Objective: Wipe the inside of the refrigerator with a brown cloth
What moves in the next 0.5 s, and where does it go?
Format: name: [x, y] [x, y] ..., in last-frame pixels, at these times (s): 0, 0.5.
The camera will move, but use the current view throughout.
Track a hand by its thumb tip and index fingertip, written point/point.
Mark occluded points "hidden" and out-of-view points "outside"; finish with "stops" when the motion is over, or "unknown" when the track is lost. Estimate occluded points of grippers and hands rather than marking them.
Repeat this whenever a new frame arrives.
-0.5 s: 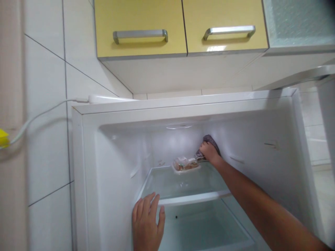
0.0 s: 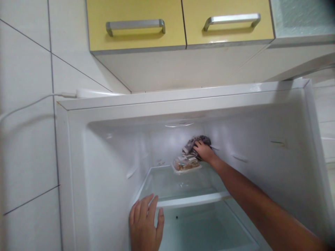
brown cloth: [196, 145] [204, 150]
right hand: [196, 148]/[194, 147] [197, 160]/[199, 156]

